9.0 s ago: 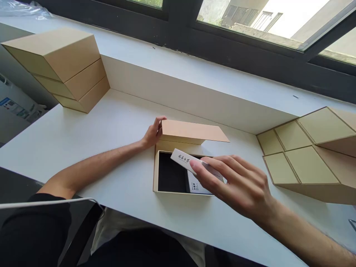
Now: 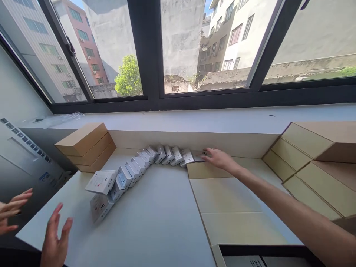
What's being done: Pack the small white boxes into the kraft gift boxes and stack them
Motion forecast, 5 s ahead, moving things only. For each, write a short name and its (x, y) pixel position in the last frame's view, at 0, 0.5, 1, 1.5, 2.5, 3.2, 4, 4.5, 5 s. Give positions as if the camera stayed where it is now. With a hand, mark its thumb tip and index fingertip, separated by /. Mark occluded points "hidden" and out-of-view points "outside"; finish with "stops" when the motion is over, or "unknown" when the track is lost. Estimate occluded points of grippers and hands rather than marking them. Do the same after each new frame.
small white box: hidden hidden hidden hidden (159, 148) (203, 158) outside outside outside
small white box: (100, 207) (94, 206) (95, 208) (92, 216) stops
bunch of small white boxes: (133, 168) (133, 168) (128, 172) (129, 173) (152, 173) (146, 177) stops
bunch of small white boxes: (177, 156) (174, 154) (176, 154) (169, 155) (173, 160) (165, 163) stops
left hand: (75, 217)/(63, 203) (93, 196)/(90, 184) (107, 183)/(102, 171) (122, 174)/(116, 162) (145, 168)/(141, 158) (147, 170)/(145, 162) (146, 170)/(144, 162) stops
right hand: (203, 157)/(204, 155) (192, 160)/(198, 157) (188, 148)/(190, 151) (171, 152)/(178, 146) (166, 155)/(172, 144) (205, 159)/(208, 156) outside outside outside

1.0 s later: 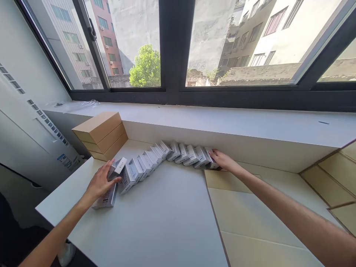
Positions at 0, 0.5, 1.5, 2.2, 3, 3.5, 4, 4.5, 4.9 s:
small white box: hidden hidden (175, 146) (230, 165) outside outside outside outside outside
small white box: (106, 197) (102, 205) stops
bunch of small white boxes: (139, 167) (140, 168) (165, 172) (157, 175) (156, 175) (156, 176) (155, 176) (156, 176) (159, 175)
bunch of small white boxes: (192, 155) (184, 155) (189, 162) (180, 163) stops
left hand: (119, 175)/(114, 162) (134, 168)/(129, 155) (159, 166)/(154, 154) (161, 168)/(159, 159) stops
right hand: (207, 150)/(208, 154) (188, 152)/(195, 147) (183, 155)/(190, 144) (234, 167)/(235, 163) unknown

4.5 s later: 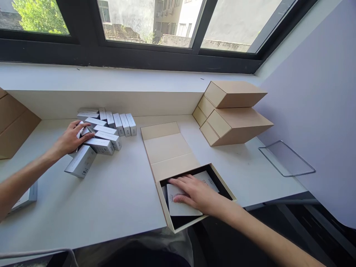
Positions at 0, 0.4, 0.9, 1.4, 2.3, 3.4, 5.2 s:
kraft gift box with hinged lid: (184, 185) (184, 185) (184, 185) (184, 185) (184, 185) (184, 185) (92, 104)
small white box: (182, 201) (184, 209) (184, 209) (184, 209) (184, 209) (184, 209) hidden
small white box: (131, 124) (131, 124) (135, 119) (217, 147) (204, 195) (217, 206) hidden
bunch of small white boxes: (97, 142) (100, 140) (102, 137) (95, 139) (98, 141) (103, 143) (106, 127)
left hand: (92, 132)/(90, 125) (94, 131)/(92, 124) (95, 129)/(94, 122) (92, 133)/(91, 126) (96, 134)/(93, 126) (101, 133)/(98, 126) outside
right hand: (173, 198)/(167, 183) (167, 178)/(163, 175) (135, 120)/(136, 114) (230, 143)/(225, 135) (204, 190)/(191, 184) (184, 175)/(179, 176) (116, 115)/(81, 87)

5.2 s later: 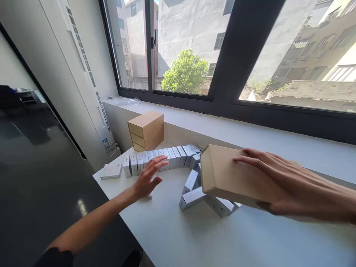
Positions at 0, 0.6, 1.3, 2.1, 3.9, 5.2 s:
kraft gift box with hinged lid: (236, 177) (142, 114) (146, 114) (143, 115) stops
small white box: (148, 194) (148, 194) (148, 194) (148, 194) (148, 194) (156, 255)
long row of small white boxes: (161, 159) (161, 159) (161, 159) (160, 161) (214, 201) (214, 201)
left hand: (160, 179)/(169, 162) (125, 102)/(134, 104) (131, 110)/(134, 108) unknown
right hand: (258, 199)/(235, 160) (154, 119)/(144, 112) (158, 102)/(158, 101) (192, 148)/(193, 146) (281, 200)/(287, 197) outside

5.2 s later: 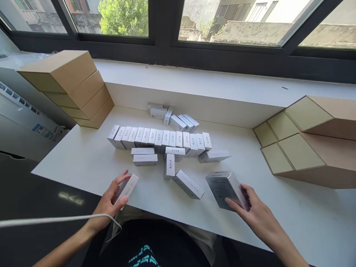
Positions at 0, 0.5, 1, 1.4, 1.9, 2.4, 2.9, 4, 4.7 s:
small white box: (126, 191) (145, 95) (144, 111) (144, 116) (147, 117) (150, 115) (154, 114) (151, 111) (151, 111)
small white box: (227, 191) (231, 112) (161, 111) (155, 116) (153, 115) (155, 114) (159, 114) (156, 112) (156, 112)
small white box: (215, 156) (215, 156) (215, 156) (215, 156) (215, 156) (215, 156) (215, 156) (216, 179) (189, 184)
small white box: (188, 185) (188, 185) (188, 185) (188, 185) (188, 185) (188, 185) (188, 185) (188, 185) (169, 191)
pair of small white boxes: (144, 156) (144, 156) (144, 156) (144, 156) (144, 156) (144, 156) (144, 156) (144, 156) (146, 163)
left hand: (124, 194)/(128, 173) (145, 96)/(143, 88) (147, 106)/(145, 102) (148, 110)/(145, 106) (155, 118)/(150, 105) (156, 119)/(153, 107) (159, 117)/(158, 108) (112, 150)/(117, 139) (140, 171)/(152, 162)
right hand: (227, 196)/(233, 185) (222, 118)/(232, 111) (166, 111)/(165, 105) (150, 111)/(156, 111) (167, 109)/(170, 106) (181, 123)/(187, 112) (173, 114)/(185, 109) (221, 188)/(219, 184) (186, 189)/(189, 173)

